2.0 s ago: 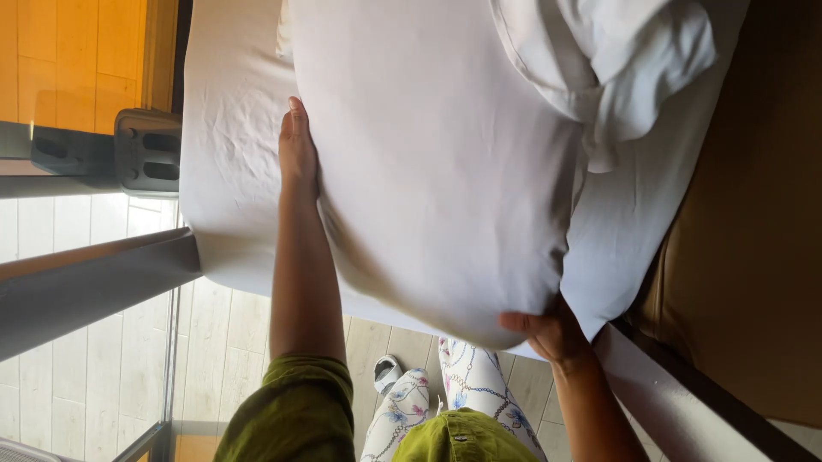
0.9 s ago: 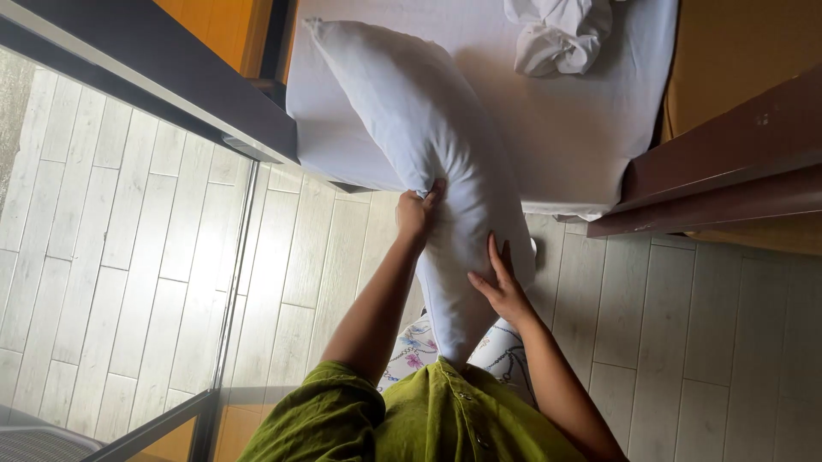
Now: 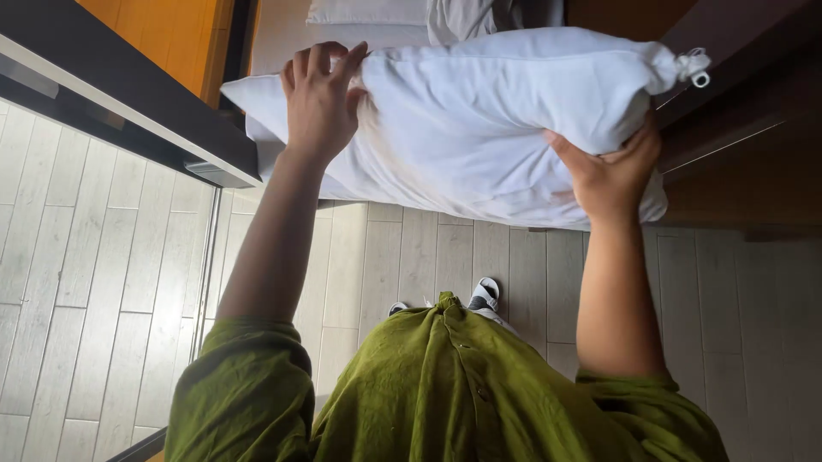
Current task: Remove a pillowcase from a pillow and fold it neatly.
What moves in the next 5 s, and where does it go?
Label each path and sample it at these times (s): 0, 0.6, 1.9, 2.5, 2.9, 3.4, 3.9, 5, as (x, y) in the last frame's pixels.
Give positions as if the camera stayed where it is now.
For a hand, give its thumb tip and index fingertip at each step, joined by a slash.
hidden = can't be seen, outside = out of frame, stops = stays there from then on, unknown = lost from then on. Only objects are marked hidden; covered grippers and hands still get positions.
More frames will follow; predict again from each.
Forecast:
white zippered pillowcase: (462, 128) (475, 171) (465, 163) (438, 139) (465, 151) (423, 129) (411, 128) (422, 116)
navy star-patterned pillow: hidden hidden hidden hidden (506, 151) (503, 174) (491, 195) (500, 147)
left hand: (373, 100)/(373, 60) (493, 132)/(493, 123) (459, 96)/(463, 99) (324, 30)/(332, 37) (417, 61)/(428, 68) (449, 91)/(456, 95) (449, 107)/(461, 100) (416, 148)/(426, 146)
right hand: (547, 138)/(598, 96) (500, 178)/(520, 149) (510, 155)/(508, 164) (565, 259)/(564, 272) (535, 183)/(529, 172) (445, 198)/(475, 137) (453, 199)/(478, 188) (541, 135)/(593, 119)

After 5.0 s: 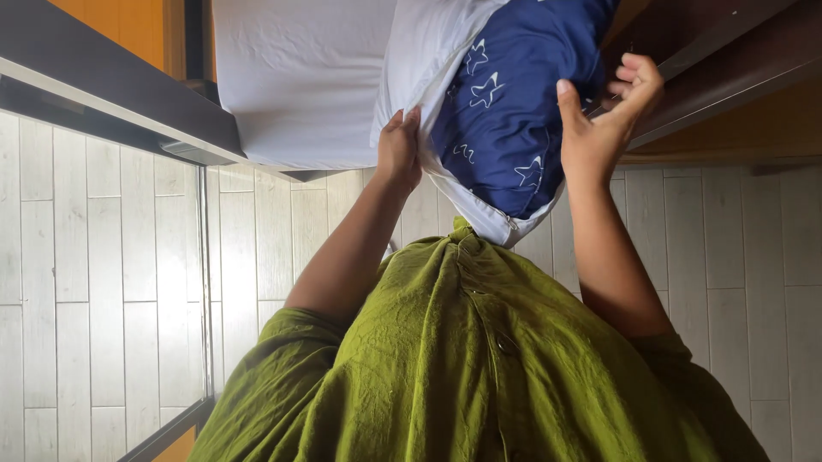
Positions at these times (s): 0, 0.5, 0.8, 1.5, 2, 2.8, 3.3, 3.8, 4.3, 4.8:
white zippered pillowcase: (417, 71) (421, 84) (426, 93) (423, 81) (424, 64) (413, 85) (406, 103) (392, 103) (386, 110) (349, 116)
navy star-patterned pillow: (514, 103) (520, 101) (528, 88) (520, 94) (500, 126) (504, 166) (462, 200) (467, 186) (463, 188) (469, 174)
left hand: (414, 108)/(424, 105) (455, 108)/(435, 65) (483, 168)/(476, 153) (409, 195)/(442, 186) (443, 80)/(434, 75) (425, 159)/(452, 163) (443, 174)/(449, 160) (383, 123)/(397, 130) (417, 158)/(412, 150) (428, 142)/(422, 118)
right hand: (561, 84)/(624, 60) (480, 153)/(510, 143) (490, 90)/(515, 96) (502, 105)/(506, 93) (459, 196)/(502, 195) (534, 173)/(586, 123) (469, 213)/(479, 196) (456, 221)/(460, 215) (440, 231)/(448, 225) (435, 229)/(435, 225)

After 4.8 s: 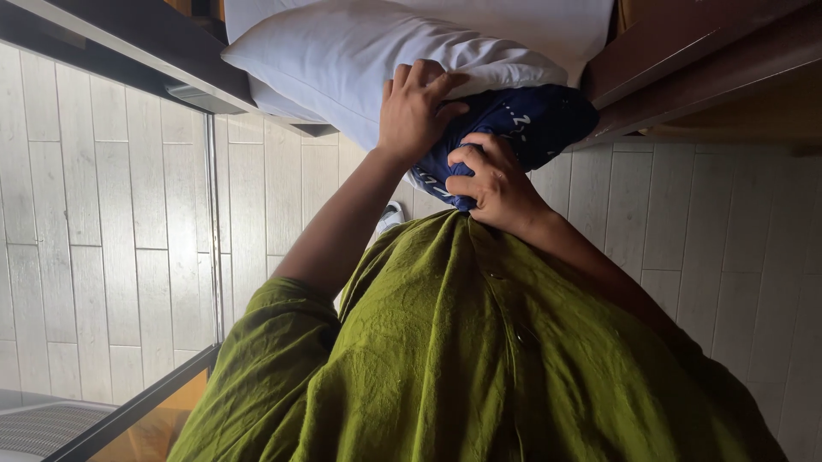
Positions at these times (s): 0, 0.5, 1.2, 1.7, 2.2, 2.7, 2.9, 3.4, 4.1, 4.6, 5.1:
white zippered pillowcase: (372, 64) (376, 72) (362, 71) (346, 59) outside (433, 54) (429, 59) (409, 59) (384, 52) (428, 74) (458, 63)
navy star-patterned pillow: (501, 139) (498, 143) (454, 153) (442, 140) (522, 82) (497, 160) (496, 174) (497, 154) (505, 145) (566, 185) (538, 167)
left hand: (458, 99)/(454, 71) (441, 64)/(460, 98) (424, 82)/(414, 73) (409, 10)/(407, 19) (382, 24)/(416, 41) (479, 133)/(468, 136) (471, 136)/(477, 107) (440, 83)/(435, 96) (442, 54)/(433, 65) (486, 139)/(499, 146) (407, 112)/(435, 133)
right hand: (458, 196)/(459, 192) (512, 149)/(520, 132) (506, 128)/(507, 106) (486, 161)/(493, 153) (537, 118)/(542, 114) (477, 188)/(511, 132) (497, 167)/(519, 153) (484, 182)/(502, 178) (467, 197)/(477, 191) (610, 71)/(627, 71) (566, 108)/(577, 104)

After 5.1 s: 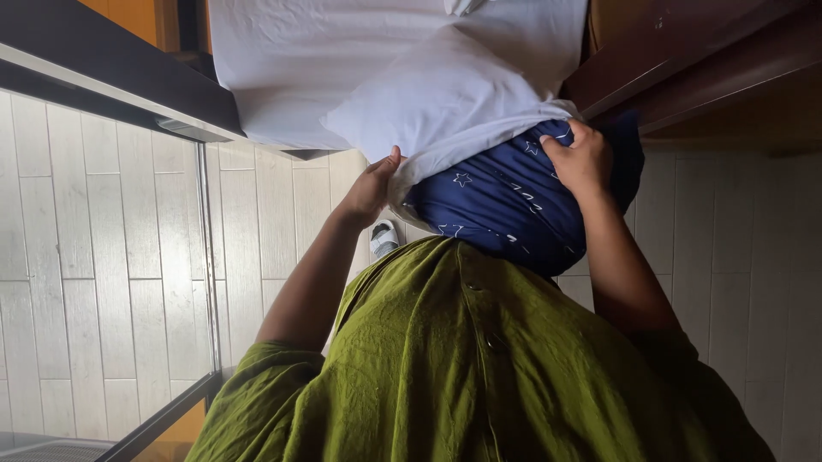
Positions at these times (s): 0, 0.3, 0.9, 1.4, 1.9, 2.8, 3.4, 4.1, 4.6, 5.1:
white zippered pillowcase: (437, 100) (421, 79) (391, 98) (338, 97) (377, 113) (430, 109) (402, 109) (362, 74) (456, 85) (426, 105)
navy star-patterned pillow: (520, 193) (523, 179) (517, 177) (516, 160) (523, 212) (539, 202) (539, 184) (539, 145) (528, 227) (521, 226)
left hand: (391, 148)/(419, 165) (429, 116)/(447, 143) (476, 53)/(457, 41) (424, 27)/(408, 21) (439, 144)/(454, 148) (423, 132)/(419, 109) (442, 85)/(453, 55) outside/(417, 8) (465, 118)/(470, 141) (458, 132)/(448, 127)
right hand: (543, 137)/(552, 131) (509, 130)/(530, 128) (475, 175)/(498, 179) (477, 198)/(498, 205) (527, 140)/(533, 134) (542, 131)/(553, 128) (495, 164)/(527, 180) (500, 193)/(523, 209) (607, 86)/(592, 95) (537, 133)/(544, 151)

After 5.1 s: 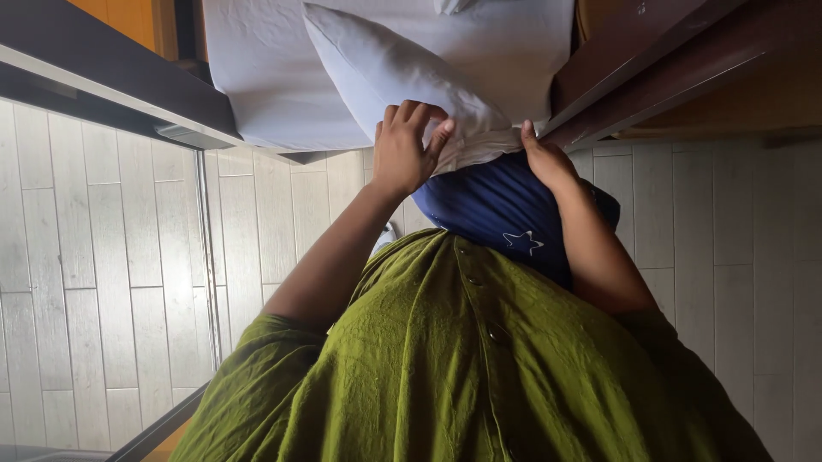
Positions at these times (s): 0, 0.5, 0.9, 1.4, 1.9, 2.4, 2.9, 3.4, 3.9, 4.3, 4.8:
white zippered pillowcase: (411, 90) (371, 105) (365, 107) (325, 87) (399, 65) (427, 77) (404, 82) (375, 104) (408, 79) (409, 84) (415, 83)
navy star-patterned pillow: (514, 216) (519, 186) (539, 177) (542, 145) (547, 183) (566, 218) (565, 211) (562, 206) (518, 183) (524, 184) (578, 182)
left hand: (442, 115)/(433, 112) (397, 97)/(386, 103) (457, 97)/(446, 79) (406, 12)/(420, 14) (380, 99)/(409, 91) (493, 135)/(479, 94) (460, 66)/(446, 48) (444, 73)/(427, 70) (420, 118)/(443, 120) (383, 151)/(406, 160) (475, 139)/(455, 103)
right hand: (525, 121)/(534, 141) (503, 136)/(515, 161) (476, 154)/(502, 178) (548, 96)/(581, 77) (523, 145)/(562, 127) (489, 170)/(509, 169) (484, 180)/(503, 174) (480, 190)/(493, 168) (553, 89)/(558, 80) (554, 98)/(553, 95) (479, 143)/(499, 149)

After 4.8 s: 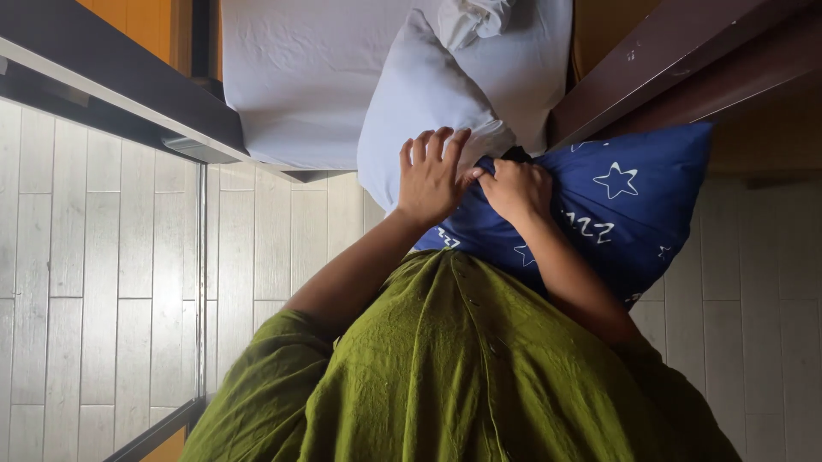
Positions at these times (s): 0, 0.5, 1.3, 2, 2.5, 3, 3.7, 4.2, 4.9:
white zippered pillowcase: (421, 113) (408, 132) (377, 137) (446, 131) (441, 120) (426, 110) (400, 134) (436, 126) (458, 100)
navy star-patterned pillow: (572, 212) (564, 228) (560, 231) (538, 244) (539, 231) (579, 224) (600, 226) (561, 210) (558, 249)
left hand: (476, 167)/(458, 133) (447, 164)/(429, 141) (462, 152)/(455, 122) (468, 172)/(478, 172) (414, 156)/(401, 173) (460, 149)/(456, 119) (455, 98)/(450, 79) (469, 112)/(484, 119) (484, 139)/(469, 104)
right hand: (479, 171)/(498, 177) (481, 194)/(498, 195) (463, 218)/(489, 231) (599, 124)/(584, 130) (530, 178)/(528, 176) (512, 180)/(537, 198) (493, 212)/(508, 222) (524, 181)/(542, 142) (487, 192)/(507, 176)

